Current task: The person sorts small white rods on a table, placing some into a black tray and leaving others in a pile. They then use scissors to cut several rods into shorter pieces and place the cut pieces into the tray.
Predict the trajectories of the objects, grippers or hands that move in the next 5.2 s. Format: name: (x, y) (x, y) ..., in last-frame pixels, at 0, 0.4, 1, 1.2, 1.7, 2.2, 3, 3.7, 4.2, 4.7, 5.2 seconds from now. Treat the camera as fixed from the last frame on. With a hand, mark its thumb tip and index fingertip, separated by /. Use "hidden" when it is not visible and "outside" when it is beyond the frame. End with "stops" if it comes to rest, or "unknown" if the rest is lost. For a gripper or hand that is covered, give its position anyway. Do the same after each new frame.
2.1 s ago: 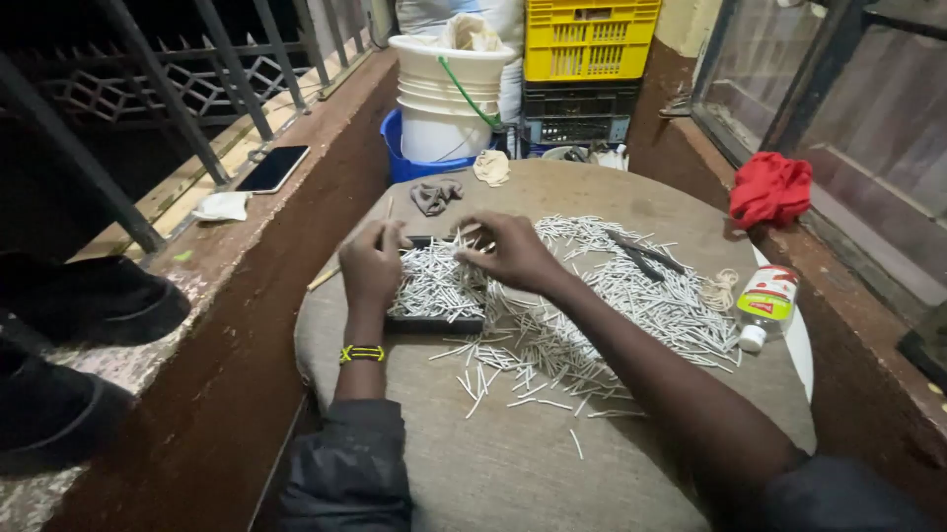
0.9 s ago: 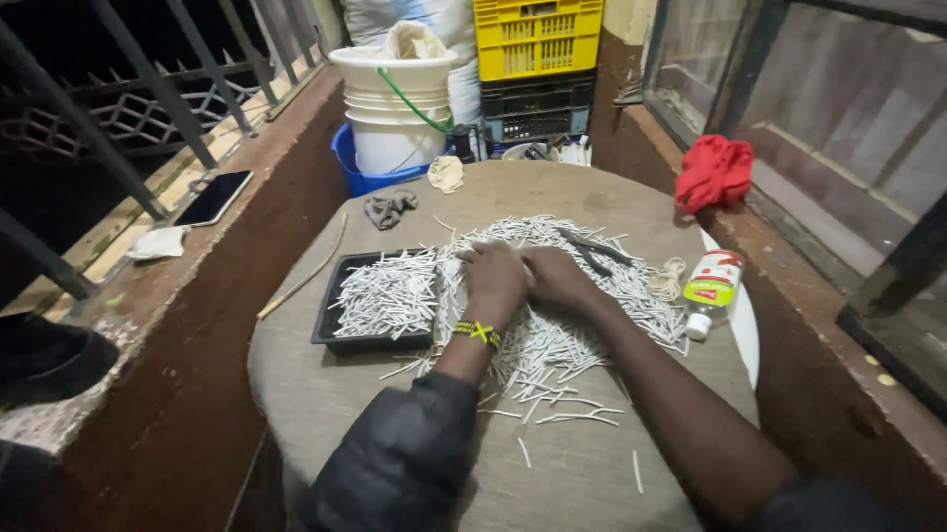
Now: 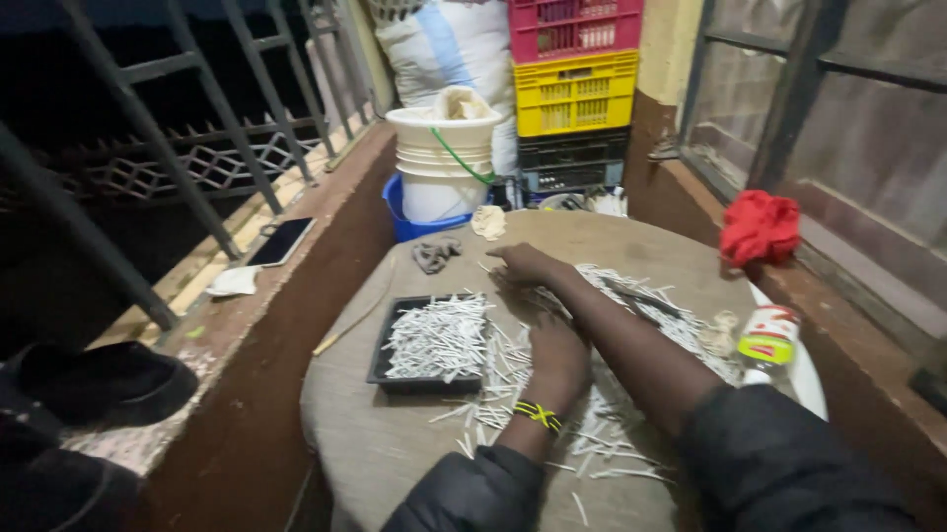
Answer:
bunch of white rods: hidden hidden hidden hidden hidden hidden (545, 293) (455, 302) hidden hidden hidden
left hand: (584, 344)/(567, 340) (585, 348)/(575, 347) (521, 423)/(466, 386) (581, 442)/(516, 383) (556, 347)/(543, 329) (589, 386)/(574, 334) (551, 309)/(544, 295) (461, 299)/(460, 299) (507, 293)/(506, 288) (556, 314)/(552, 294) (541, 291)/(539, 291)
right hand: (492, 270)/(489, 257) (504, 315)/(494, 312) (556, 310)/(551, 304) (564, 297)/(557, 283) (535, 284)/(536, 275) (564, 295)/(555, 292) (551, 297)/(550, 279) (539, 294)/(538, 268) (558, 353)/(550, 327) (560, 291)/(557, 271) (549, 286)/(552, 265)

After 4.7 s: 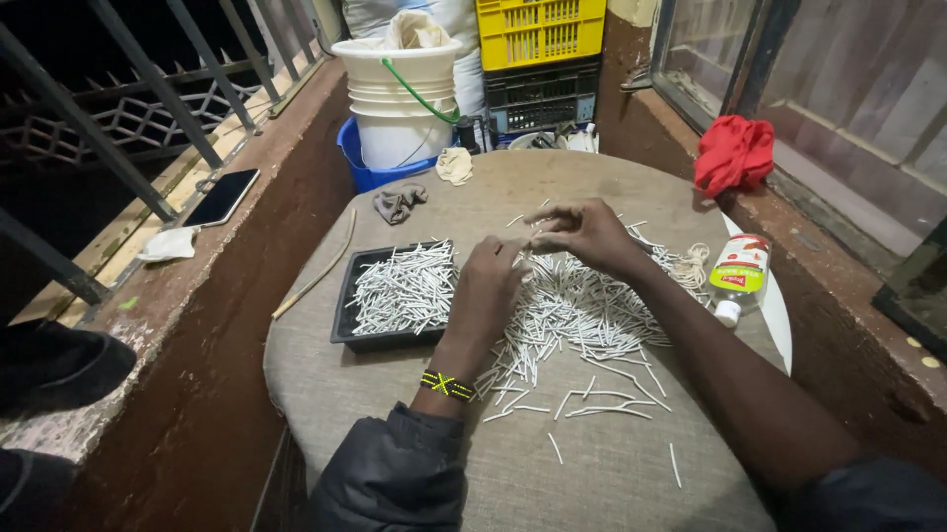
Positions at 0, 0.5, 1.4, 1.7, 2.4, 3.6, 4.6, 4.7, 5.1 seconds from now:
bunch of white rods: (524, 251) (511, 244) (434, 234) hidden hidden hidden hidden hidden hidden
left hand: (529, 270)/(524, 248) (511, 246)/(509, 247) (447, 227)/(439, 228) (518, 246)/(515, 231) (504, 269)/(518, 254) (481, 261)/(479, 255) (440, 265)/(453, 264) (426, 264)/(435, 255) (459, 279)/(465, 271)
right hand: (532, 245)/(529, 223) (520, 241)/(522, 217) (518, 241)/(516, 217) (523, 233)/(524, 209) (532, 286)/(526, 278) (523, 318)/(510, 282) (506, 280)/(500, 266) (511, 300)/(501, 276) (519, 314)/(507, 300)

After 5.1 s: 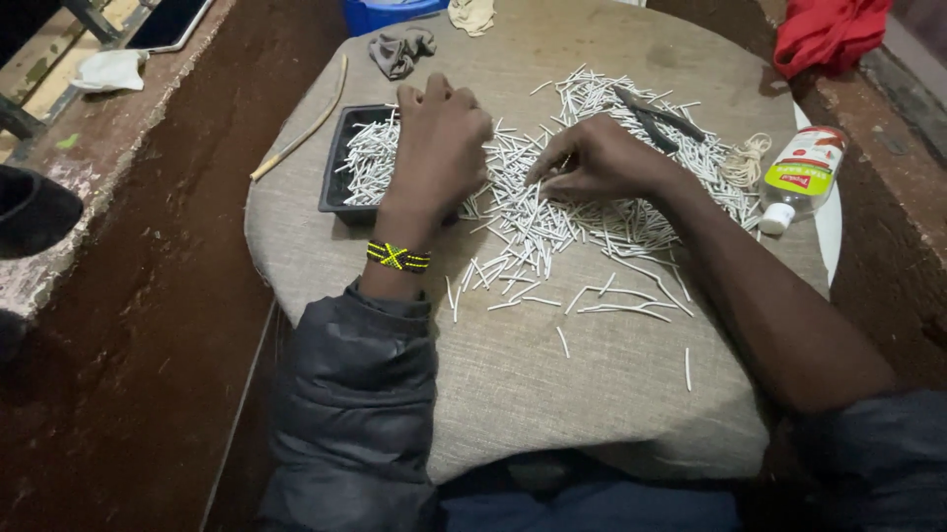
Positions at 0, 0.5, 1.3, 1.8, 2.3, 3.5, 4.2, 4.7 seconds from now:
bunch of white rods: hidden hidden hidden (520, 195) (525, 130) hidden hidden hidden
bunch of white rods: hidden hidden hidden hidden hidden (555, 169) (462, 119) hidden
left hand: (474, 151)/(481, 142) (562, 161)/(553, 120) (439, 132)/(447, 137) (426, 127)/(422, 111) (528, 146)/(510, 144) (529, 143)/(524, 106) (459, 124)/(465, 114) (413, 121)/(409, 112)
right hand: (539, 200)/(528, 182) (534, 142)/(534, 123) (530, 182)/(519, 153) (535, 192)/(527, 186) (531, 135)/(530, 117) (550, 171)/(548, 164) (537, 117)/(533, 107) (564, 211)/(532, 137)

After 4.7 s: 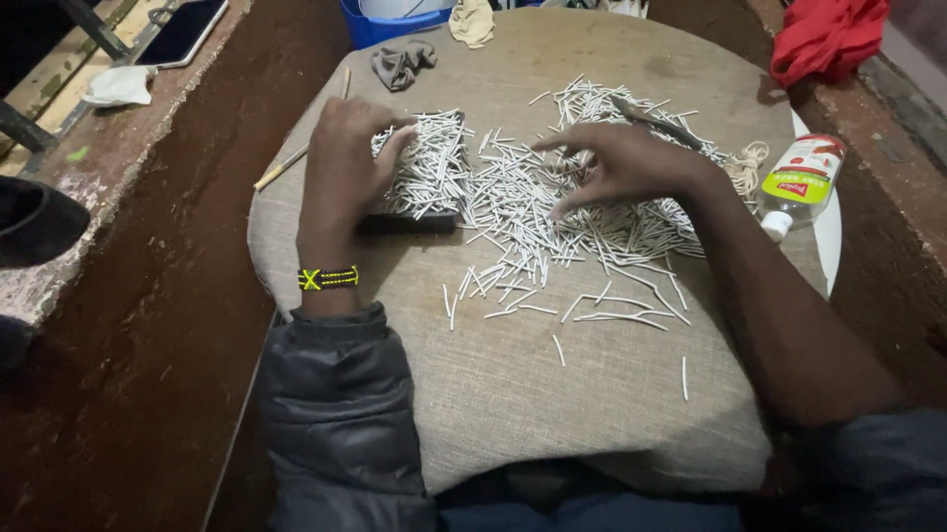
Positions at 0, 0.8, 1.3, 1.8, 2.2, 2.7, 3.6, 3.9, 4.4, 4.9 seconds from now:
bunch of white rods: hidden hidden hidden hidden (483, 189) (505, 151) (512, 123) (506, 133) (515, 143) (506, 134)
left hand: (412, 134)/(408, 125) (524, 173)/(514, 149) (417, 141)/(416, 131) (388, 144)/(432, 133) (413, 143)/(448, 146) (503, 187)/(505, 106) (419, 120)/(408, 124) (407, 142)/(397, 139) (504, 177)/(519, 143) (484, 139)/(491, 146)
right hand: (562, 221)/(530, 149) (518, 161)/(510, 144) (431, 174)/(418, 140) (481, 190)/(478, 132) (483, 206)/(480, 202) (509, 163)/(502, 155) (520, 128)/(511, 117) (513, 138)/(503, 122) (514, 152)/(511, 108) (508, 145)/(501, 107)

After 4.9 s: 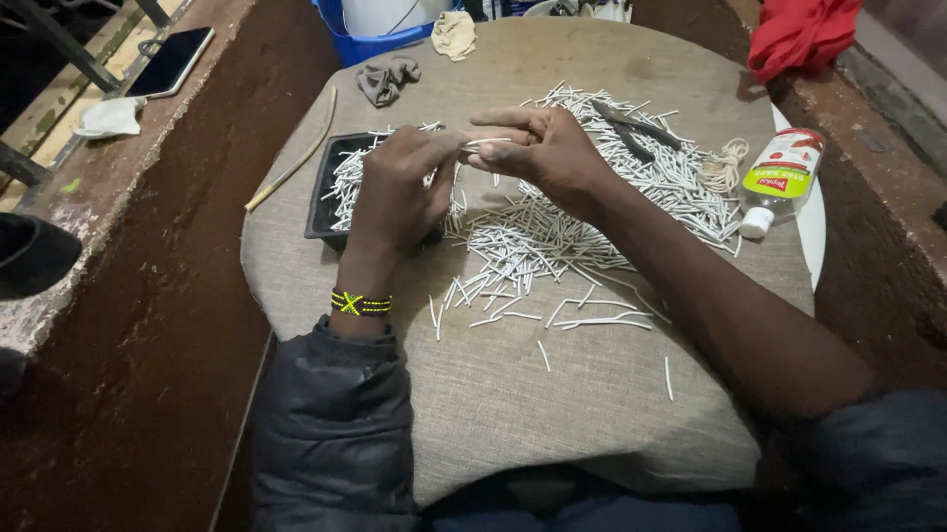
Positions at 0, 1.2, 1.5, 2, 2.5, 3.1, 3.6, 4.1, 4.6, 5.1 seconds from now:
black plastic tray: (373, 186) (373, 186) (373, 186) (373, 186) (385, 185) (385, 183) (380, 182) (358, 186) stops
left hand: (458, 151)/(465, 157) (410, 140)/(406, 154) (410, 139)/(404, 157) (405, 142)/(392, 138) (334, 189)/(322, 193) (319, 186)/(318, 197) (319, 180)/(315, 197) (297, 185)/(297, 201) stops
right hand: (482, 155)/(474, 119) (442, 225)/(440, 180) (467, 235)/(465, 219) (467, 211)/(467, 190) (464, 235)/(458, 198) (459, 235)/(448, 219) (454, 242)/(430, 221) (436, 255)/(421, 230) (419, 244)/(415, 211) (457, 180)/(471, 181)

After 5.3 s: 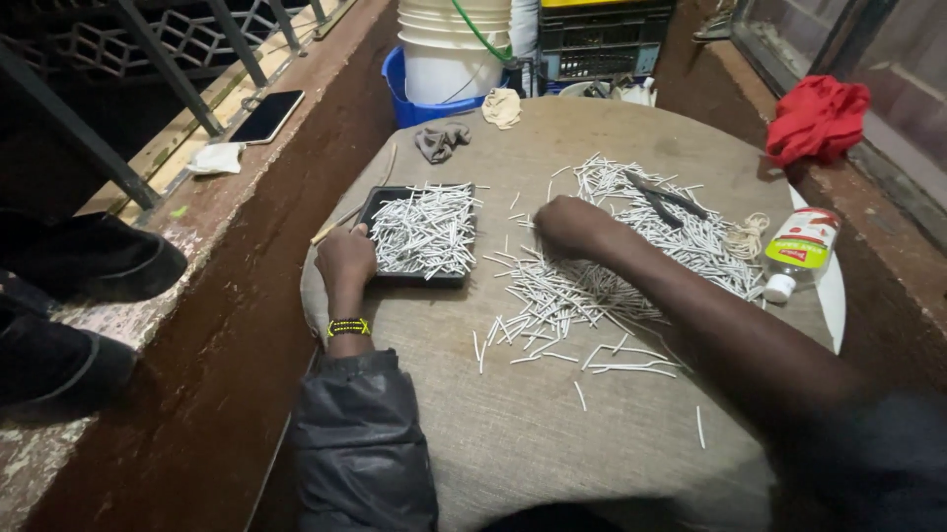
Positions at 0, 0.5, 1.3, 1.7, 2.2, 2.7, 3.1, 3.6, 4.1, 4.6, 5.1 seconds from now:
bunch of white rods: hidden hidden hidden hidden hidden hidden hidden (555, 228) (555, 207) (428, 153) hidden
left hand: (359, 226)/(358, 235) (398, 185)/(374, 181) (549, 209)/(553, 201) (556, 200)/(561, 193) (551, 200)/(557, 192) (410, 202)/(412, 192) (445, 196)/(459, 184) (559, 259)/(558, 210) (533, 223)/(537, 215) (417, 169)/(419, 167) (422, 200)/(429, 188)
right hand: (546, 238)/(550, 238) (568, 211)/(550, 200) (581, 186)/(578, 158) (578, 173)/(582, 155) (572, 176)/(572, 159) (562, 213)/(561, 207) (567, 280)/(555, 235) (559, 243)/(549, 226) (555, 222)/(553, 201) (559, 244)/(548, 225) (560, 246)/(546, 229)

